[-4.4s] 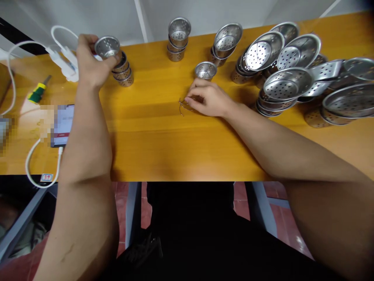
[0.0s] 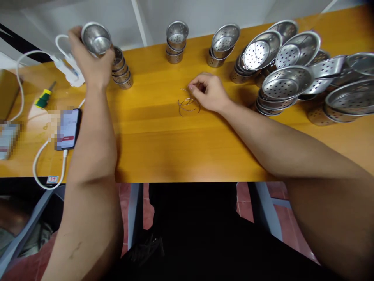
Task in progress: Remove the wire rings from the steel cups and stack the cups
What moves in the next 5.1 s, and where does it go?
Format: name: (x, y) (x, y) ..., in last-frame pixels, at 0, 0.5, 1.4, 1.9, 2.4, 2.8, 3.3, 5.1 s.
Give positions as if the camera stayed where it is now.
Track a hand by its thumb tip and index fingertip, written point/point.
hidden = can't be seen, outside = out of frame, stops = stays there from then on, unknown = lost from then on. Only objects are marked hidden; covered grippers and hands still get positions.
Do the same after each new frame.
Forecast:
perforated steel cup: (96, 40) (107, 49) (108, 48) (108, 48) (108, 48) (108, 48) (108, 48) hidden
perforated steel cup: (261, 50) (261, 50) (263, 39) (219, 27) (177, 79) (179, 81) (181, 84) (101, 38)
left hand: (115, 51)/(97, 32) (118, 52)/(95, 42) (172, 81)/(165, 66) (177, 87)/(173, 58) (185, 94)/(181, 64) (183, 98)/(181, 66) (184, 99)/(185, 71) (104, 45)/(79, 28)
right hand: (181, 89)/(188, 91) (183, 83)/(189, 86) (232, 71)/(239, 74) (213, 59)/(205, 49) (175, 100)/(169, 83) (175, 103)/(168, 80) (175, 98)/(178, 96) (183, 94)/(182, 74)

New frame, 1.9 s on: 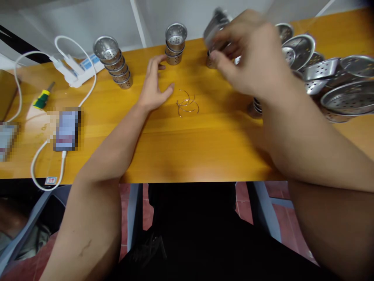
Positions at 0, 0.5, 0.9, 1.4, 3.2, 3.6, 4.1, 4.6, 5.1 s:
perforated steel cup: (217, 30) (176, 80) (178, 82) (180, 85) (100, 39) stops
perforated steel cup: (223, 41) (223, 41) (223, 41) (223, 41) (223, 41) (223, 40) (200, 44) (178, 83) (177, 84)
left hand: (176, 88)/(172, 59) (184, 95)/(180, 65) (182, 98)/(180, 67) (183, 99)/(183, 73) (103, 46)/(79, 30) (159, 67)/(150, 54) (180, 91)/(176, 55) (184, 99)/(181, 69) (182, 99)/(180, 72)
right hand: (212, 60)/(204, 51) (174, 100)/(168, 84) (175, 104)/(167, 81) (174, 99)/(177, 97) (182, 95)/(181, 75) (191, 83)/(195, 64) (182, 88)/(180, 63) (174, 104)/(171, 94) (177, 106)/(170, 90)

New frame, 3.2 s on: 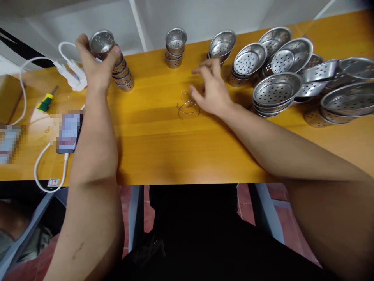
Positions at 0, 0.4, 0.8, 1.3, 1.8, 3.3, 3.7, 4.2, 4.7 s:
perforated steel cup: (222, 44) (222, 44) (199, 48) (179, 86) (178, 87) hidden (97, 35) stops
left hand: (106, 51)/(82, 36) (159, 71)/(151, 58) (180, 93)/(176, 59) (184, 101)/(182, 72) (183, 101)/(180, 75) unknown
right hand: (182, 98)/(182, 78) (191, 86)/(195, 67) (183, 91)/(181, 67) (175, 106)/(171, 97) (177, 108)/(170, 93) (184, 89)/(184, 96) (186, 88)/(186, 93) (185, 100)/(182, 78) (193, 82)/(194, 73)

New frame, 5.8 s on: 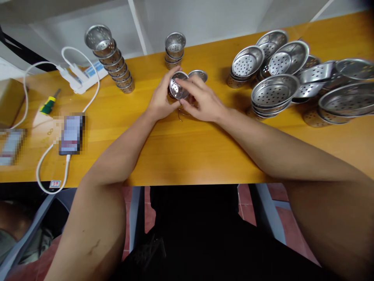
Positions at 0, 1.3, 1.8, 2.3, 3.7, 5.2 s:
perforated steel cup: (178, 86) (180, 90) (177, 89) (76, 15) hidden (93, 28)
perforated steel cup: (198, 77) (198, 77) (198, 77) (198, 77) (198, 77) (182, 89)
thin wire ring: hidden hidden (202, 63) (185, 92) (184, 94) hidden
left hand: (183, 102)/(178, 67) (186, 108)/(186, 82) (183, 105)/(180, 77) (154, 71)/(141, 63) (137, 49)/(133, 25) (188, 104)/(184, 76)
right hand: (177, 106)/(172, 84) (174, 100)/(182, 101) (203, 60)/(196, 83) (184, 91)/(186, 99) (179, 94)/(188, 93) (173, 89)/(186, 96)

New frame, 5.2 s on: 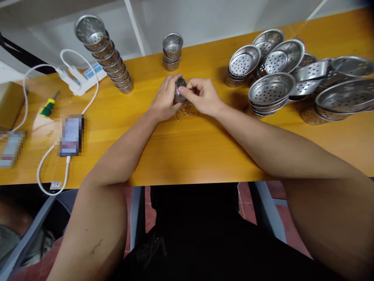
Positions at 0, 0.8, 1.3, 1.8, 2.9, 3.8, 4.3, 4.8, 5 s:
perforated steel cup: (181, 90) (149, 51) (81, 26) (85, 24) (84, 25) (87, 29) (87, 36) (86, 34) (84, 31)
thin wire ring: hidden (190, 83) (185, 90) (184, 91) stops
left hand: (186, 104)/(182, 76) (148, 72)/(127, 30) (93, 26)/(45, 29) (116, 35)/(107, 59) (85, 21)/(40, 10) (81, 14)/(45, 13) (74, 11)/(55, 16) (95, 37)/(79, 36) (103, 48)/(91, 35)
right hand: (171, 89)/(184, 97) (189, 77)/(187, 91) (181, 84)/(184, 95) (179, 86)/(184, 96) (178, 90)/(186, 99) stops

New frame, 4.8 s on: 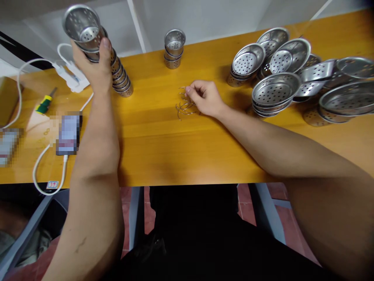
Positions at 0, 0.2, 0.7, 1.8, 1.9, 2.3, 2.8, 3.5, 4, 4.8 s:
perforated steel cup: (175, 41) (175, 41) (175, 41) (175, 41) (175, 41) (175, 41) (180, 48) (179, 88) (181, 91) (180, 80)
left hand: (94, 30)/(76, 29) (101, 43)/(89, 29) (95, 47)/(90, 30) unknown
right hand: (178, 88)/(187, 97) (178, 88)/(187, 98) (178, 88)/(188, 97) (178, 91)/(190, 98) (177, 93)/(189, 97) (179, 98)/(185, 100) (183, 89)/(186, 83) (178, 108)/(177, 103) (175, 104)/(184, 99) (214, 41)/(203, 72)

